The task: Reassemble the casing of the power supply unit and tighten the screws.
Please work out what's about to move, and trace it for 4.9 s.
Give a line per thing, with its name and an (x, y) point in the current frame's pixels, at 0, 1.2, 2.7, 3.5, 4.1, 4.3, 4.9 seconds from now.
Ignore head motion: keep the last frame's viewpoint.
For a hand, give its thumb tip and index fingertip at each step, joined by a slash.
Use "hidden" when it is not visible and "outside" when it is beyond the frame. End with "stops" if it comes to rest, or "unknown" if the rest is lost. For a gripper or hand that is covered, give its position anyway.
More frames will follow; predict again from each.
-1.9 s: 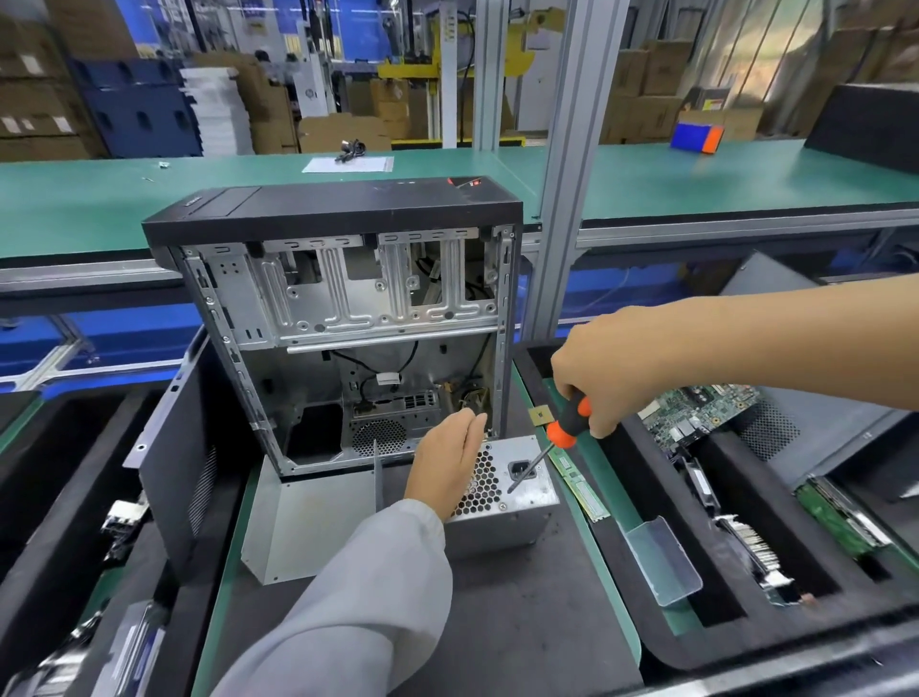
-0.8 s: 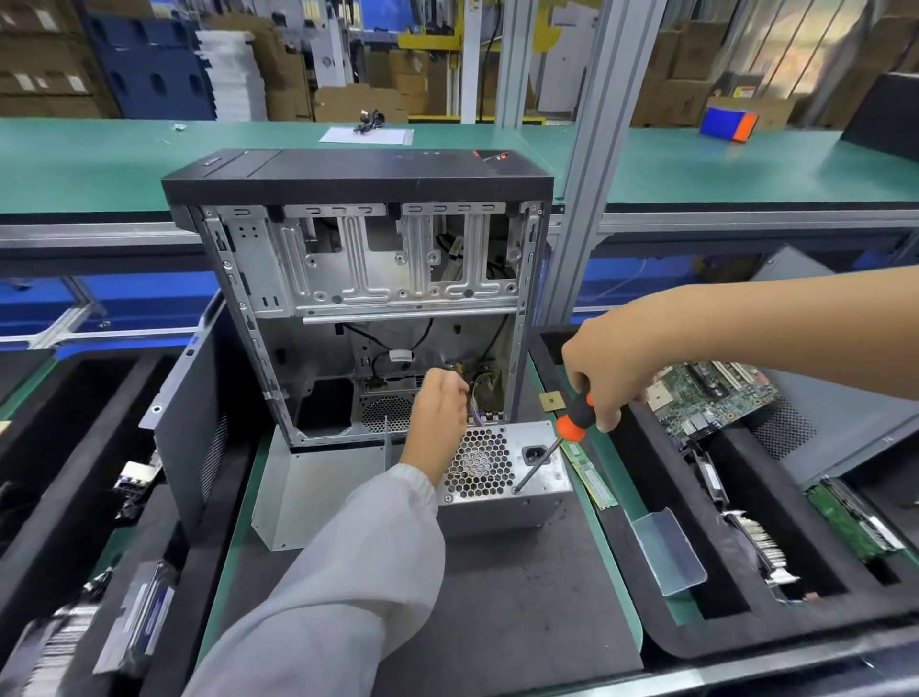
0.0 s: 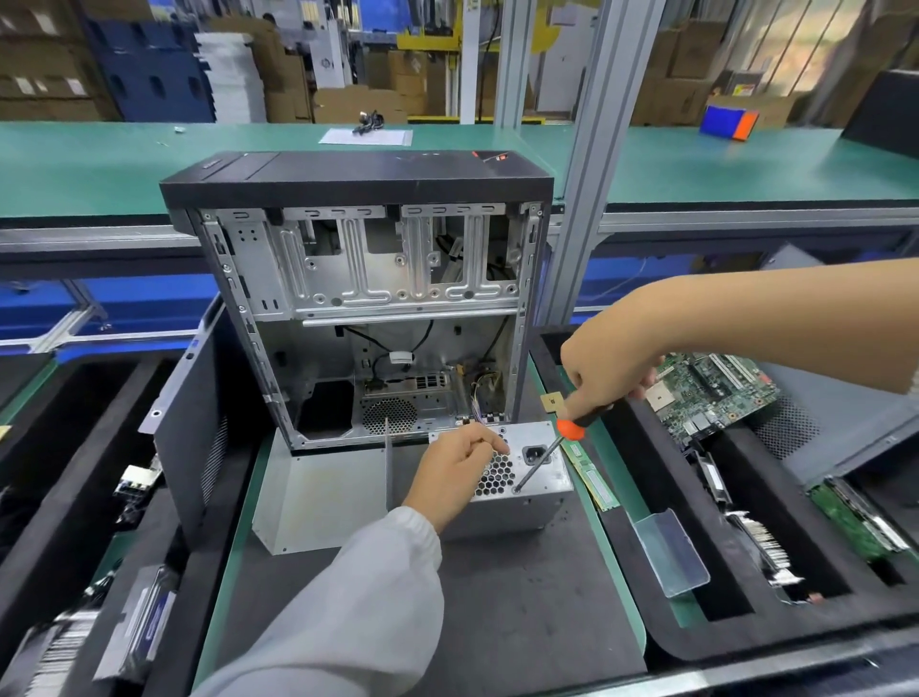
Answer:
orange and black screwdriver: (570, 428) (522, 436) (552, 428) (544, 427) (548, 417) (553, 415) (542, 387)
left hand: (481, 445)/(509, 451) (528, 476)/(533, 468) (533, 464)/(545, 473) (535, 465)/(549, 463) (523, 494)/(518, 471) (522, 489)/(512, 479) (491, 447)/(487, 450)
right hand: (562, 409)/(615, 397) (538, 384)/(540, 392) (555, 400)/(599, 387) (518, 432)/(545, 378) (564, 383)/(538, 374) (568, 385)/(549, 374) (562, 366)/(545, 346)

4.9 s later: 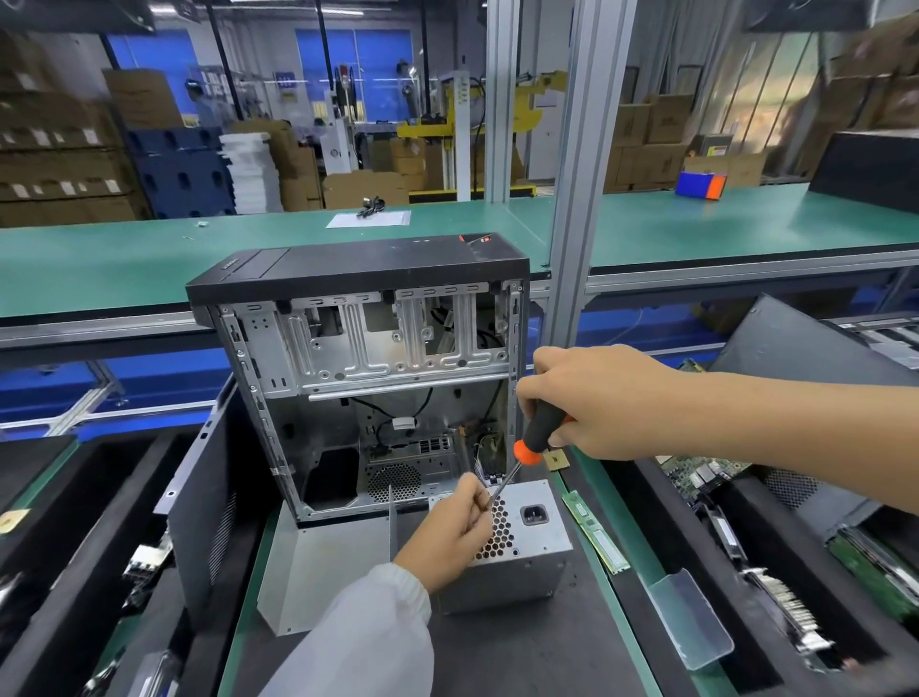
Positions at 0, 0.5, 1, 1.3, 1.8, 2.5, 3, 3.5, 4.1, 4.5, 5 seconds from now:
orange and black screwdriver: (527, 451) (515, 498) (486, 487) (473, 503) (467, 501) (457, 524) (447, 515) (441, 522) (421, 550) (438, 519) (439, 514)
silver power supply unit: (503, 543) (503, 543) (495, 548) (492, 549) (495, 546) (495, 547) (495, 549) (493, 551) (490, 554) stops
left hand: (489, 511)/(484, 514) (422, 506)/(436, 507) (449, 533)/(415, 565) (448, 535)/(402, 569) (448, 533)/(400, 568) (447, 530)/(404, 564) (447, 536)/(400, 576) (450, 534)/(400, 578) (451, 533)/(403, 582) (451, 538)/(402, 604) (449, 533)/(398, 599)
right hand: (545, 431)/(527, 413) (529, 469)/(520, 457) (497, 457)/(489, 449) (484, 475)/(473, 465) (479, 474)/(468, 464) (456, 509)/(461, 490) (439, 480)/(431, 468) (424, 518)/(470, 493) (436, 505)/(447, 506) (425, 509)/(474, 465) (440, 476)/(419, 457)

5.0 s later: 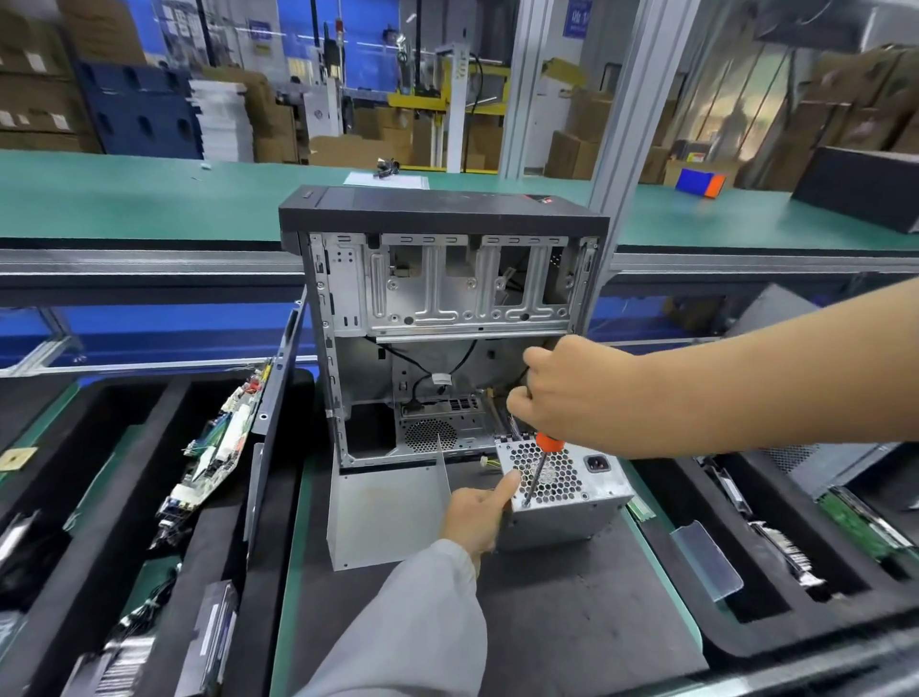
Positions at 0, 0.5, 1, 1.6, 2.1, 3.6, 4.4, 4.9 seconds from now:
orange and black screwdriver: (549, 441) (566, 456) (574, 451) (579, 435) (525, 474) (606, 420) (674, 408) (671, 414)
silver power supply unit: (559, 492) (562, 493) (562, 493) (562, 493) (562, 493) (588, 481) stops
bunch of small screws: hidden (504, 513) (505, 507) (507, 497) (397, 612) (475, 576) stops
left hand: (520, 472)/(485, 526) (521, 504)/(529, 495) (531, 501)/(532, 497) (526, 485)/(517, 493) (384, 563)/(387, 570) (530, 475)/(554, 431) (607, 492)/(569, 435) (608, 490)/(568, 435)
right hand: (552, 406)/(525, 390) (591, 429)/(568, 417) (604, 429)/(593, 424) (610, 424)/(613, 409) (537, 492)/(566, 486) (623, 428)/(635, 421) (663, 377)/(698, 365) (658, 385)/(691, 373)

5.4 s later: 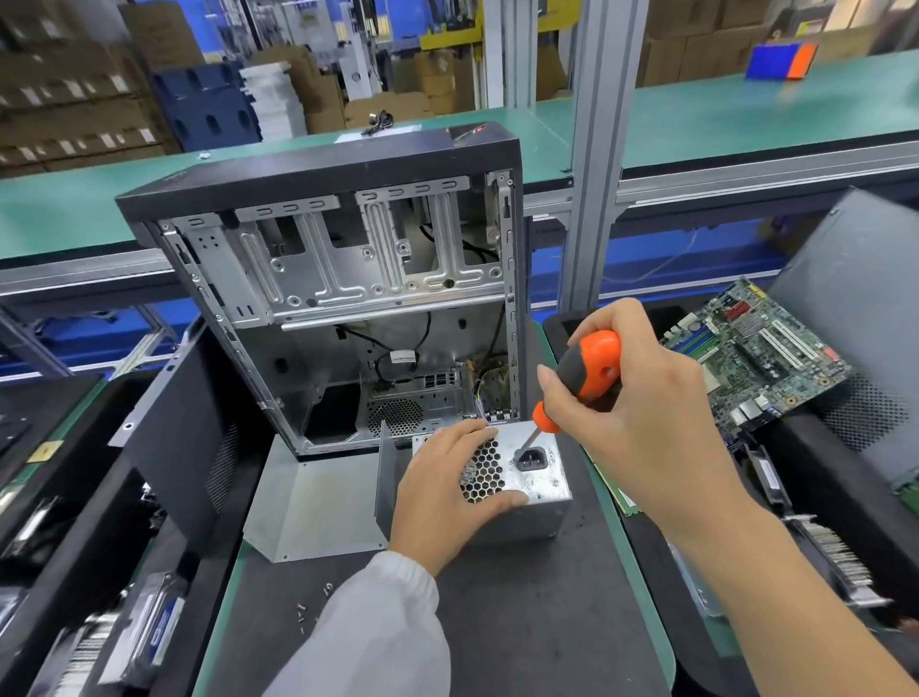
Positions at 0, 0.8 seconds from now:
orange and black screwdriver: (547, 415) (506, 412)
right hand: (536, 371)/(580, 353) (450, 366)/(507, 346)

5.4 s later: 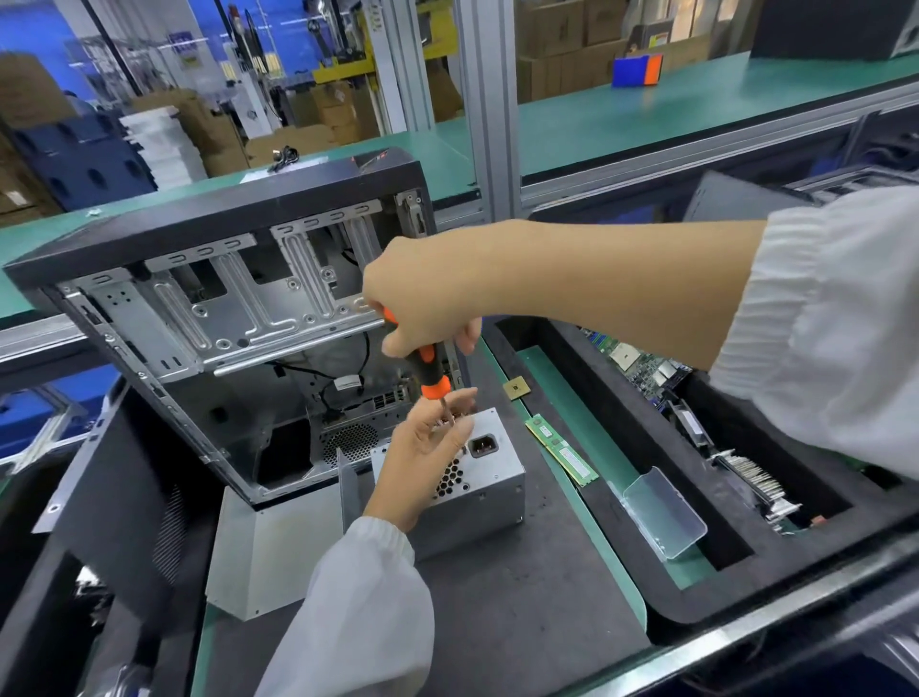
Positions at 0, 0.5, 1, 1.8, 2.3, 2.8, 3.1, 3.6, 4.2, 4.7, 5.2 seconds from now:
orange and black screwdriver: hidden hidden (499, 358) (516, 370) (512, 367) (521, 359) (499, 373) (503, 378) stops
left hand: (469, 424)/(480, 398) (473, 455)/(470, 449) (472, 448)/(466, 452) (462, 405)/(458, 401) (450, 423)/(479, 410) (495, 412)/(513, 403) (491, 410)/(512, 400) (506, 416)/(519, 412) (506, 416)/(521, 413) (518, 404)/(529, 404) (511, 404)/(526, 408)

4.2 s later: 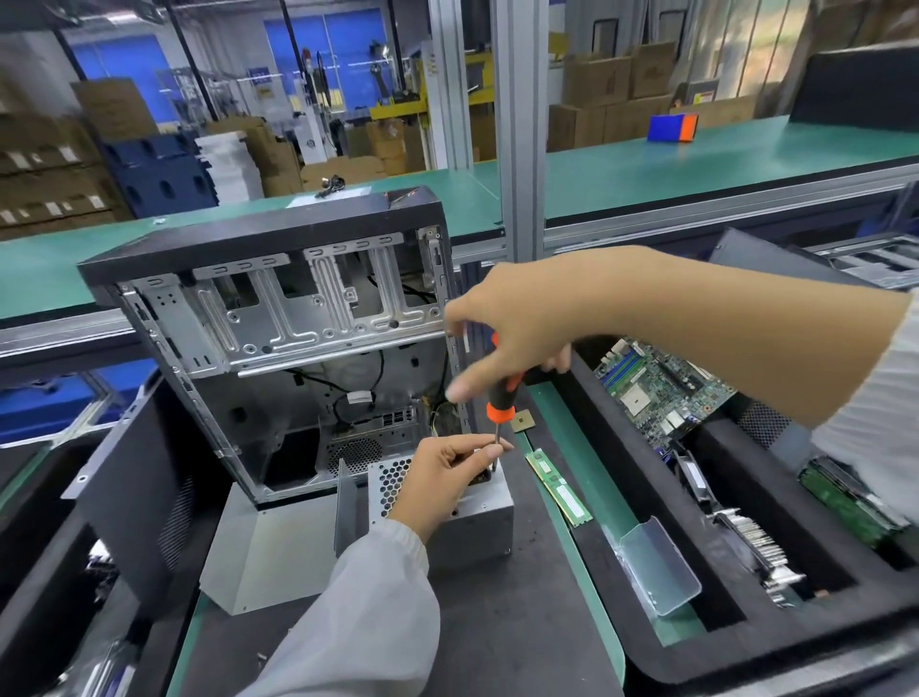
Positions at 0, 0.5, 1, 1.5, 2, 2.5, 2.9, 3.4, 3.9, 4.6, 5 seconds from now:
orange and black screwdriver: (500, 411) (497, 412) (494, 410) (496, 411) (502, 405) (492, 402) (491, 404) (493, 407) (489, 403) (481, 412) (479, 406)
right hand: (445, 392)/(482, 345) (491, 396)/(451, 378) (477, 400)/(448, 377) (448, 402)/(480, 349) (454, 365)/(517, 327) (480, 359)/(471, 347) (469, 356)/(469, 340) (492, 358)/(463, 356) (463, 393)/(466, 337) (491, 366)/(457, 352) (462, 387)/(428, 356)

